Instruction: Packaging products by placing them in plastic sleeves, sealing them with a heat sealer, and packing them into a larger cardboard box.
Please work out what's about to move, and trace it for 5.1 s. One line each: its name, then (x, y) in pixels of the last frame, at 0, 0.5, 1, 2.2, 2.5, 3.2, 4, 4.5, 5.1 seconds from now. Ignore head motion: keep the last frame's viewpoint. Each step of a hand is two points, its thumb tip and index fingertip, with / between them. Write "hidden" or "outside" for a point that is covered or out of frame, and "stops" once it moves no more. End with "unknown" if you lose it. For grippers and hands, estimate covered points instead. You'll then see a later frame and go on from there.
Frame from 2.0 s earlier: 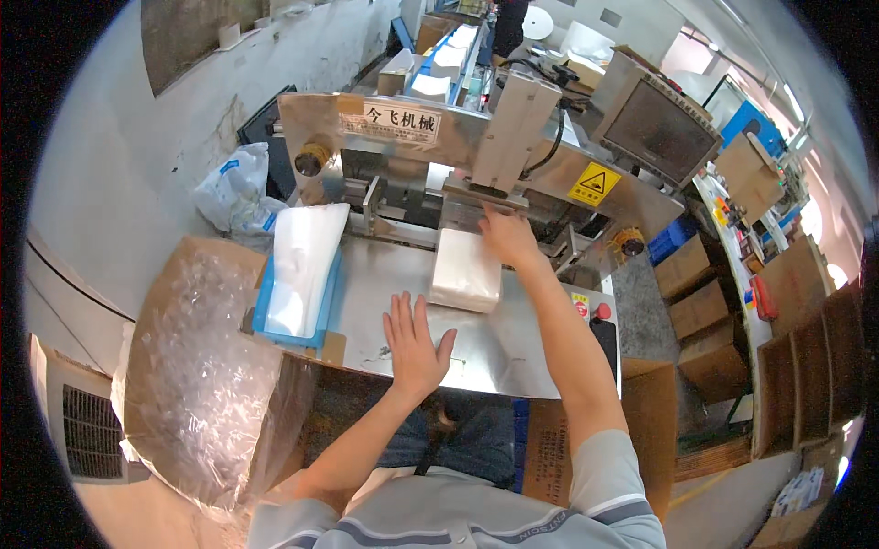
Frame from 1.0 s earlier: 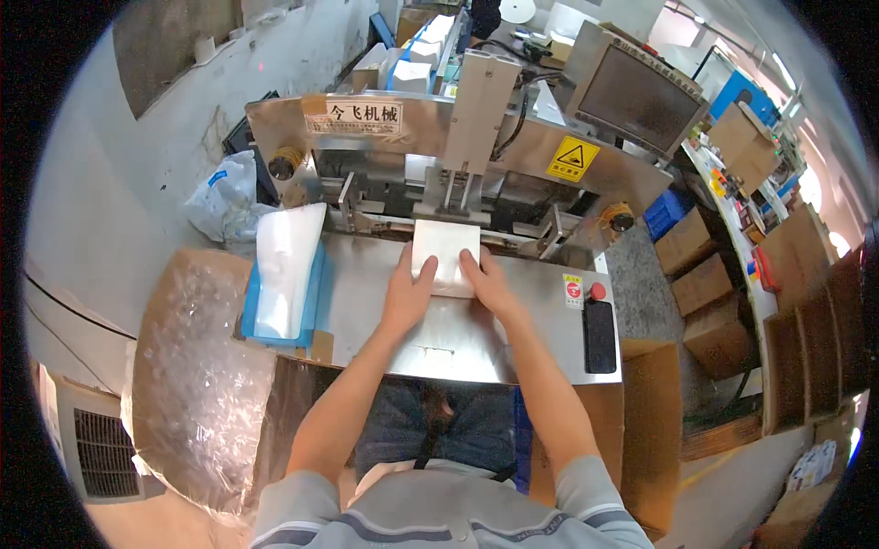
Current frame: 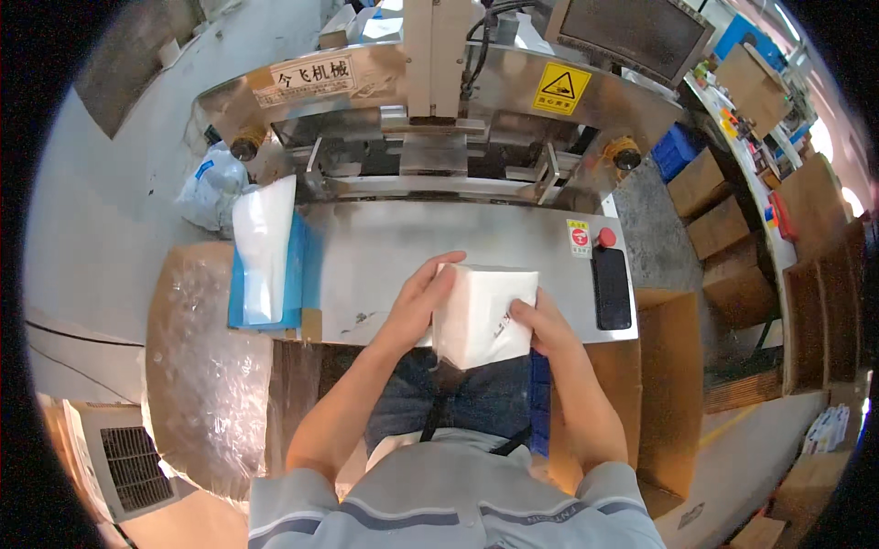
white wrapped tissue pack: (485, 314) (677, 342) (605, 380) hidden hidden hidden hidden hidden hidden
clear plastic sleeve: hidden hidden hidden hidden hidden (255, 238) (454, 389) (463, 368) (443, 294)
left hand: (453, 269)/(464, 257) (388, 174)/(389, 171) (493, 307)/(493, 300) (504, 313)/(509, 304) (213, 270)/(218, 260) (237, 220)/(232, 221) (438, 364)/(424, 373) (458, 370)/(467, 349) (409, 278)/(401, 280)
right hand: (512, 305)/(503, 284) (696, 355)/(690, 350) (608, 381)/(615, 386) (646, 338)/(648, 326) (657, 366)/(656, 355) (646, 352)/(646, 336) (472, 355)/(476, 345) (473, 371)/(482, 364) (491, 278)/(493, 278)

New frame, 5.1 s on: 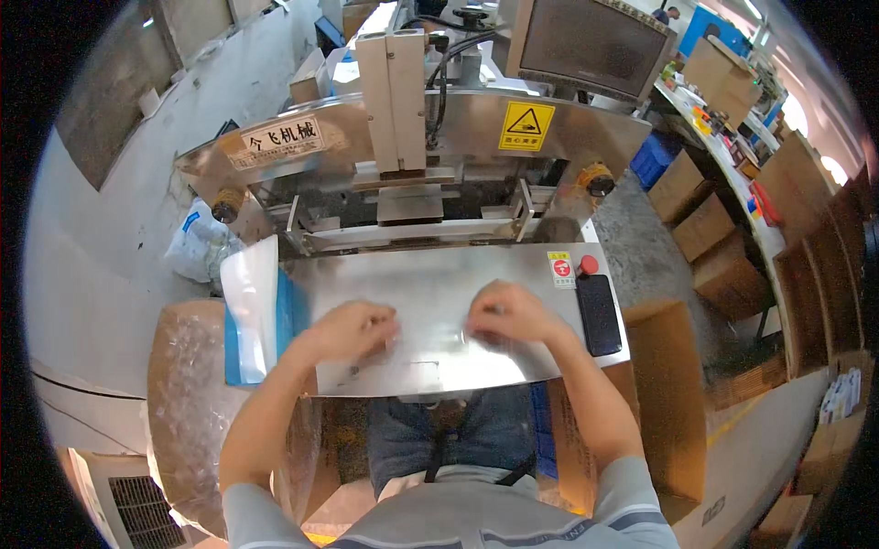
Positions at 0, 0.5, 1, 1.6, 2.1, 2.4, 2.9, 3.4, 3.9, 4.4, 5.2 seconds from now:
clear plastic sleeve: (433, 343) (424, 243) (416, 272) (419, 264) (419, 264) (421, 262) hidden hidden hidden hidden hidden
white wrapped tissue pack: hidden hidden hidden hidden hidden hidden (408, 267) (408, 267) (404, 267) (425, 290) (566, 330)
left hand: (398, 331)/(390, 333) (400, 219)/(400, 211) (440, 344)/(417, 312) (446, 342)/(420, 311) (444, 341)/(419, 312) (442, 339)/(406, 304) (420, 328)/(371, 301) (418, 327)/(372, 301) (388, 270)/(365, 260) (398, 306)/(391, 285) (385, 220)/(380, 224)
right hand: (478, 324)/(480, 322) (455, 209)/(456, 206) (429, 244)/(429, 210) (437, 240)/(435, 208) (433, 229)/(435, 204) (435, 213)/(435, 194) (443, 217)/(442, 193) (480, 294)/(484, 269) (445, 258)/(459, 241) (451, 307)/(478, 256) (588, 345)/(598, 318)

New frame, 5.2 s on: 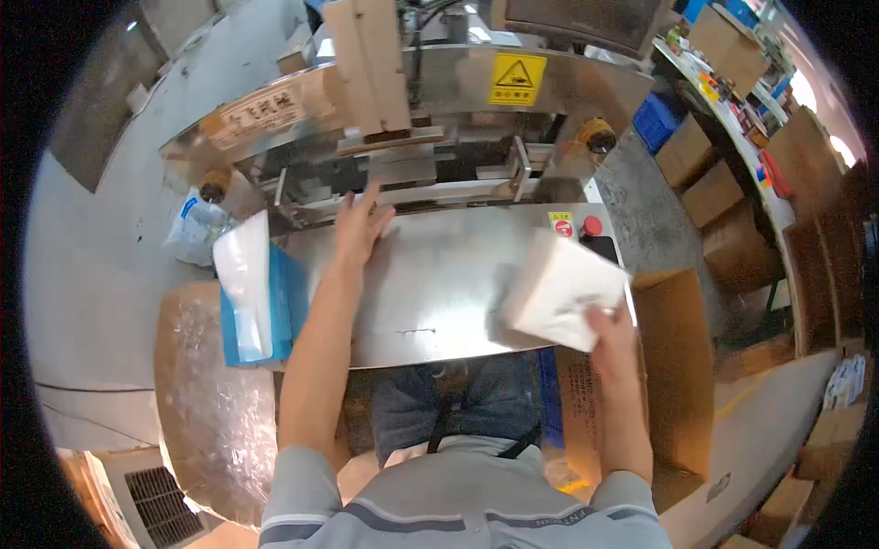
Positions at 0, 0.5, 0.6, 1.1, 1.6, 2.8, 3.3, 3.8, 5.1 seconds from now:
white wrapped tissue pack: (566, 291) (644, 344) (630, 357) (595, 359) hidden hidden hidden hidden hidden
clear plastic sleeve: hidden hidden hidden hidden hidden hidden (241, 263) (440, 372) (432, 325)
left hand: (375, 186)/(372, 191) (317, 198)/(326, 197) (324, 204)/(329, 204) (370, 222)/(372, 223) (402, 212)/(388, 217) (222, 309)/(210, 299) (217, 258)/(220, 260) (419, 380)/(425, 360) (393, 309)/(386, 311)
right hand: (591, 308)/(601, 279) (648, 351)/(650, 356) (633, 362)/(636, 366) (588, 381)/(585, 380) (619, 369)/(613, 372) (663, 300)/(663, 286) (609, 316)/(610, 297) (464, 365)/(455, 342) (474, 299)/(478, 300)

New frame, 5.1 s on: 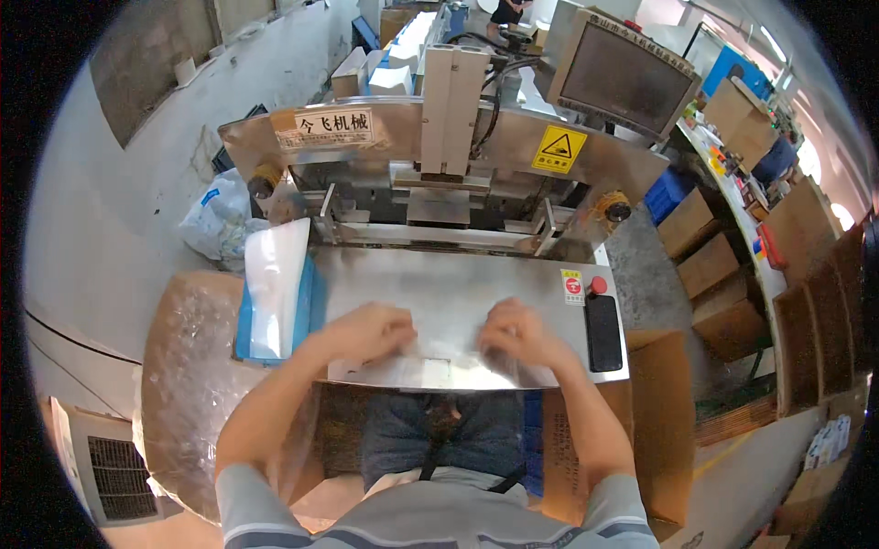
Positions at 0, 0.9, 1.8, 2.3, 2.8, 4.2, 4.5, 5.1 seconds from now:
clear plastic sleeve: (448, 357) (437, 265) (439, 263) hidden hidden hidden hidden hidden
white wrapped tissue pack: hidden hidden hidden (435, 265) (435, 265) (513, 333) (506, 338) (515, 367)
left hand: (415, 337)/(406, 338) (453, 335)/(435, 302) (457, 347)/(436, 311) (440, 331)/(392, 296) (431, 324)/(388, 293) (256, 275)/(261, 264) (187, 358)/(169, 348) (474, 322)/(531, 321)
right hand: (490, 339)/(492, 341) (448, 237)/(453, 211) (444, 219)/(455, 205) (454, 215)/(461, 204) (486, 275)/(490, 263) (523, 372)/(565, 310) (505, 371)/(549, 308) (519, 404)/(564, 343)

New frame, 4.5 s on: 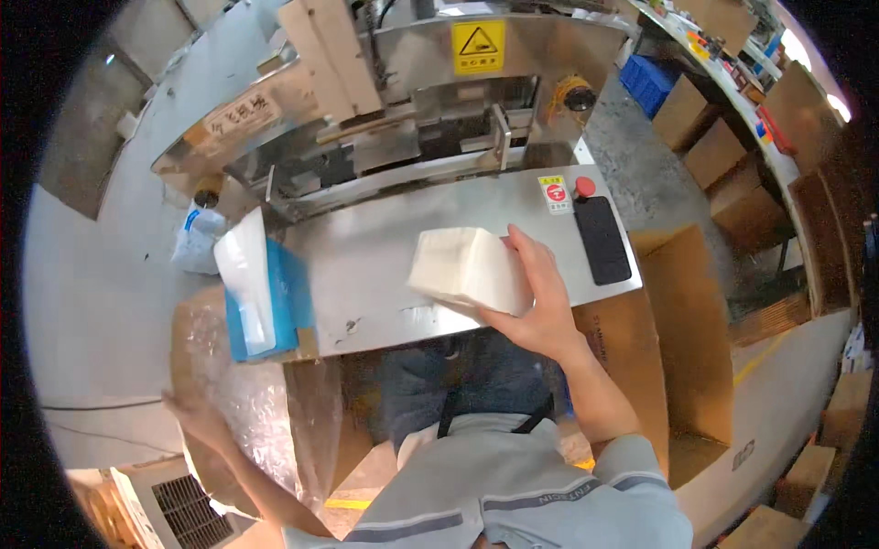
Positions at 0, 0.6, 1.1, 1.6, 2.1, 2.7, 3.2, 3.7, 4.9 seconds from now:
white wrapped tissue pack: (470, 272) (473, 307) (515, 272) (704, 290) (598, 369) (609, 353) hidden hidden hidden
clear plastic sleeve: hidden hidden hidden hidden hidden hidden hidden (243, 272) (456, 353)
left hand: (197, 378)/(180, 375) (428, 262)/(500, 246) (469, 243)/(518, 240) (533, 290)/(520, 244) (521, 296)/(514, 248) (518, 300)/(517, 255) (297, 245)/(292, 233) (218, 263)/(217, 262) (451, 352)/(454, 342)
right hand: (488, 307)/(516, 226) (492, 348)/(527, 266) (567, 339)/(595, 273) (704, 299)/(735, 297) (611, 364)/(604, 372) (613, 330)/(613, 329) (672, 320)/(669, 308) (635, 296)/(632, 280) (471, 346)/(473, 338)

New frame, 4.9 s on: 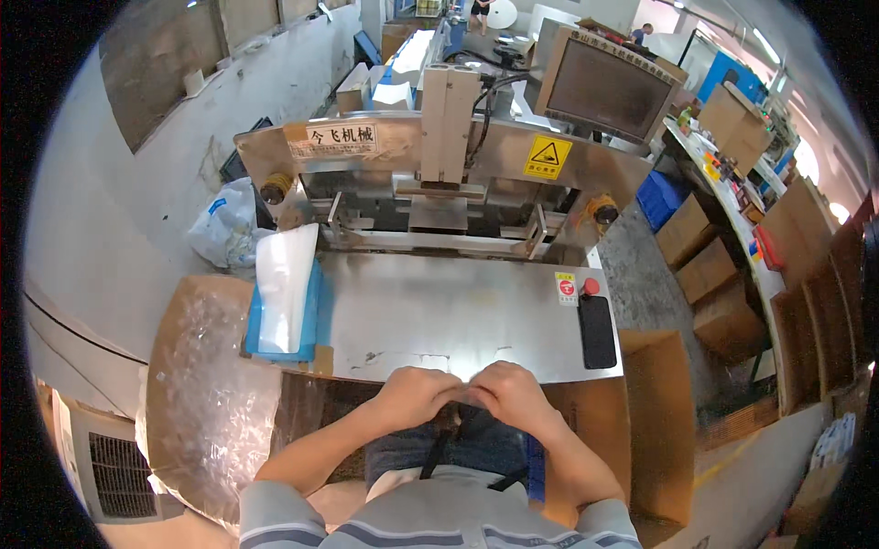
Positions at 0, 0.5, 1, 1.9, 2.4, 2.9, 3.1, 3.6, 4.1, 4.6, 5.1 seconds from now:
clear plastic sleeve: (463, 398) (457, 403) (446, 313) (435, 268) (438, 264) (444, 264) hidden hidden hidden hidden hidden
white wrapped tissue pack: hidden hidden hidden hidden hidden hidden (433, 265) (433, 265) (435, 266) (460, 311) (461, 326)
left hand: (459, 396)/(463, 389) (433, 389)/(429, 387) (419, 292)/(413, 295) (457, 337)/(444, 306) (462, 346)/(445, 317) (452, 340)/(412, 303) (438, 330)/(393, 301) (438, 332)/(399, 302) (424, 260)/(406, 254) (406, 269)/(414, 268) (417, 230)/(416, 233)
right hand: (477, 395)/(480, 389) (489, 415)/(490, 411) (484, 301)/(483, 303) (453, 244)/(456, 220) (450, 237)/(457, 214) (450, 220)/(460, 201) (449, 221)/(459, 202) (488, 281)/(495, 265) (457, 261)/(466, 254) (470, 349)/(509, 281) (468, 363)/(494, 312)

